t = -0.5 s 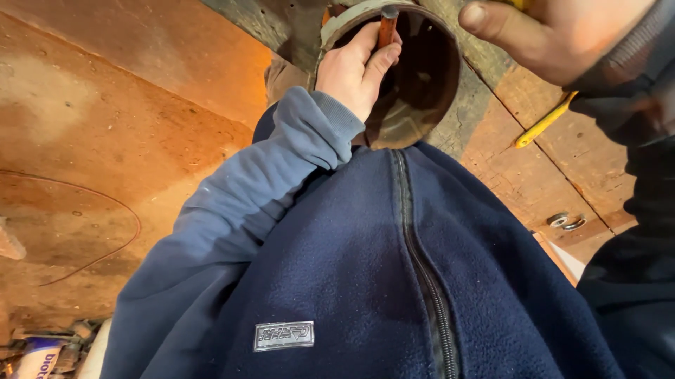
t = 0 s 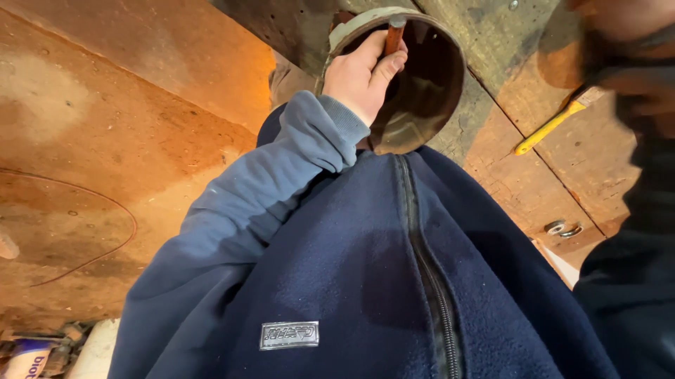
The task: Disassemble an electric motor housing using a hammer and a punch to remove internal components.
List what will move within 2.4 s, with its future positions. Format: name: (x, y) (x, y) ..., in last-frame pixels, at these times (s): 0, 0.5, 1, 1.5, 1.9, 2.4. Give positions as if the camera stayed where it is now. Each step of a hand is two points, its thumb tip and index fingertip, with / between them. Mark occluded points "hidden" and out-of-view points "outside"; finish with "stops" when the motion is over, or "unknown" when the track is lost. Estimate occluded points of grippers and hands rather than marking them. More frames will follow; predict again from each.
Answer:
orange-handled punch: (393, 40) (387, 57) (342, 83) (353, 121) (410, 67) (361, 62)
yellow-handled ball-peen hammer: hidden hidden (496, 136) (494, 125) (489, 128) (488, 119)
round metal motor housing: (397, 81) (397, 81) (397, 81) (385, 99) (400, 96) (387, 93)
left hand: (402, 54)/(399, 50) (402, 72)/(400, 69) (339, 82)/(344, 69) (361, 126)/(366, 117) (422, 61)/(419, 57) (364, 64)/(371, 51)
right hand: (470, 27)/(481, 17) (606, 65)/(632, 32) (458, 152)/(481, 136) (460, 144)/(479, 127) (463, 144)/(474, 129) (468, 135)/(475, 125)

